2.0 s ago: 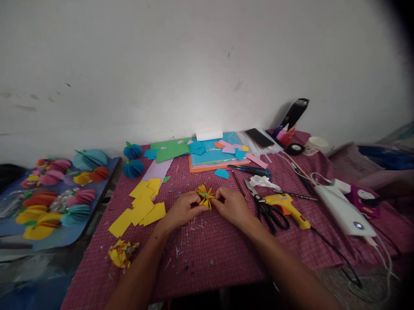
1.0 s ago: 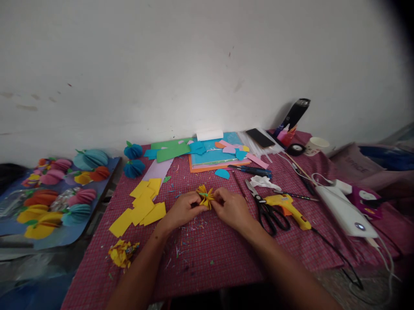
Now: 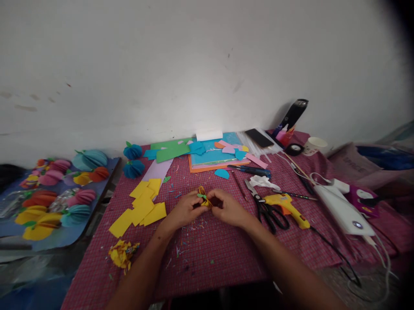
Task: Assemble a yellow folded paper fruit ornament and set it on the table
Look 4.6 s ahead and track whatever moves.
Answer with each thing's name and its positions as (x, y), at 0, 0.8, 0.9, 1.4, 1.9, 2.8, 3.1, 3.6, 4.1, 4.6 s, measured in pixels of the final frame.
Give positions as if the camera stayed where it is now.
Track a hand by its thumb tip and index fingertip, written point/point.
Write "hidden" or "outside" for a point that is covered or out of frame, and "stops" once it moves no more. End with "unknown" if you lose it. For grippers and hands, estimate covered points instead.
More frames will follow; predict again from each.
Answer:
right hand: (214, 208)/(208, 203) (218, 194)/(220, 196) (216, 196)/(218, 200) (216, 208)/(206, 200) (217, 206)/(209, 199) (214, 207)/(207, 203) (214, 203)/(210, 201) (213, 200)/(214, 201) (213, 205)/(202, 197) (216, 207)/(208, 198)

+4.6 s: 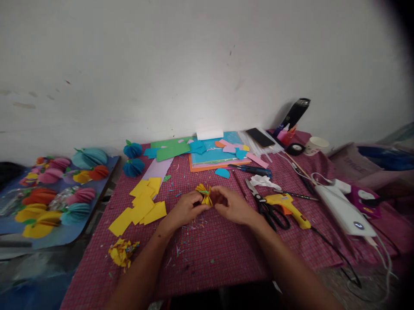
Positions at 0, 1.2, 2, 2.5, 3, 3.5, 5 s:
left hand: (208, 206)/(201, 209) (207, 207)/(198, 209) (205, 205)/(197, 206) (207, 207)/(203, 203) (208, 205)/(203, 202) (202, 200)/(202, 202) (206, 203)/(205, 208)
right hand: (217, 206)/(208, 197) (215, 197)/(216, 203) (211, 200)/(213, 205) (209, 198)/(212, 204) (206, 201)/(211, 207) (212, 199)/(214, 206) (216, 193)/(215, 197)

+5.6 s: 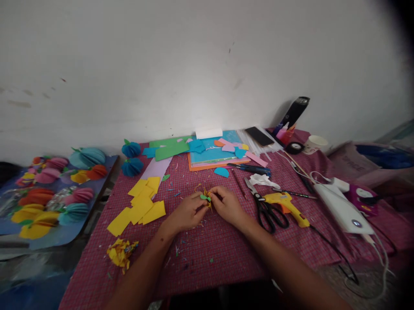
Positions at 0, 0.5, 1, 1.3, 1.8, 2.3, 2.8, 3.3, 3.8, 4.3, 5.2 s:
left hand: (208, 207)/(207, 212) (207, 207)/(206, 212) (204, 205)/(203, 206) (201, 205)/(204, 208) (204, 203)/(201, 203) (208, 207)/(204, 207) (202, 204)/(200, 202) (200, 203)/(203, 206) (191, 192)/(193, 193) (198, 197)/(204, 193) (192, 194)/(197, 196)
right hand: (211, 195)/(208, 198) (212, 195)/(208, 196) (213, 202)/(221, 207) (220, 193)/(228, 201) (212, 208)/(226, 209) (214, 203)/(226, 205) (221, 196)/(228, 202) (226, 198)/(214, 192) (228, 188)/(224, 189) (223, 191)/(215, 189) (228, 189)/(221, 189)

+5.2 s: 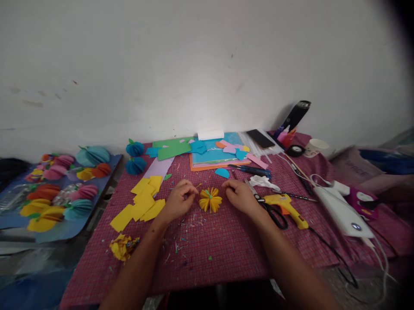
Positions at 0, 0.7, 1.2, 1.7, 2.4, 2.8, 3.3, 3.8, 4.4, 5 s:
left hand: (193, 193)/(197, 195) (188, 184)/(188, 180) (184, 182)/(182, 177) (183, 179)/(181, 177) (202, 200)/(201, 182) (214, 208)/(213, 190) (209, 200)/(207, 187) (204, 192)/(204, 185) stops
right hand: (228, 189)/(221, 189) (222, 175)/(217, 177) (223, 177)/(220, 180) (220, 179)/(217, 180) (217, 183)/(214, 186) (217, 180)/(215, 189) (217, 182)/(213, 190) (213, 191)/(209, 189) stops

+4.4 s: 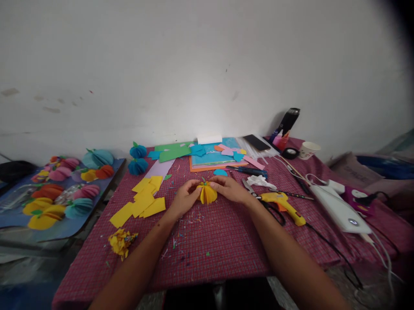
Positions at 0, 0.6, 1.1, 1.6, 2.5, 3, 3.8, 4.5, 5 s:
yellow folded paper fruit ornament with green stem: (208, 193) (206, 193) (206, 195) (205, 196) (207, 200) (206, 199) (198, 181) (168, 169) (169, 168)
left hand: (202, 188)/(202, 183) (200, 188)/(200, 183) (200, 187)/(200, 183) (194, 193)/(199, 186) (193, 185)/(194, 183) (196, 198)/(199, 195) (188, 183)/(188, 185) (167, 174)/(167, 175) (168, 175)/(167, 174)
right hand: (211, 185)/(208, 186) (211, 185)/(209, 187) (211, 186)/(209, 187) (214, 190)/(210, 187) (216, 195)/(209, 190) (218, 194)/(213, 190) (216, 187)/(213, 186) (213, 192)/(213, 193) (213, 192)/(212, 193)

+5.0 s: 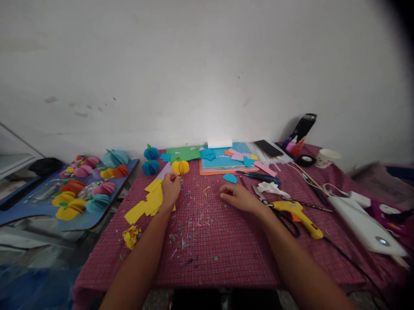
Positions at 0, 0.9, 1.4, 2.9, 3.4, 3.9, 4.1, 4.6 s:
yellow folded paper fruit ornament with green stem: (180, 167) (180, 167) (180, 167) (182, 170) (183, 170) (193, 173) (213, 180) (219, 191)
left hand: (178, 176)/(177, 175) (208, 197)/(216, 193) (210, 197)/(216, 194) (178, 163)/(182, 163) (179, 168)/(181, 168) (187, 167)/(188, 167) (202, 176)/(201, 174) (208, 192)/(210, 189)
right hand: (222, 196)/(221, 197) (219, 193)/(225, 200) (218, 194)/(225, 201) (216, 199)/(218, 202) (215, 200)/(218, 203) (216, 194)/(215, 189) (220, 188)/(219, 172) (219, 187)/(217, 182)

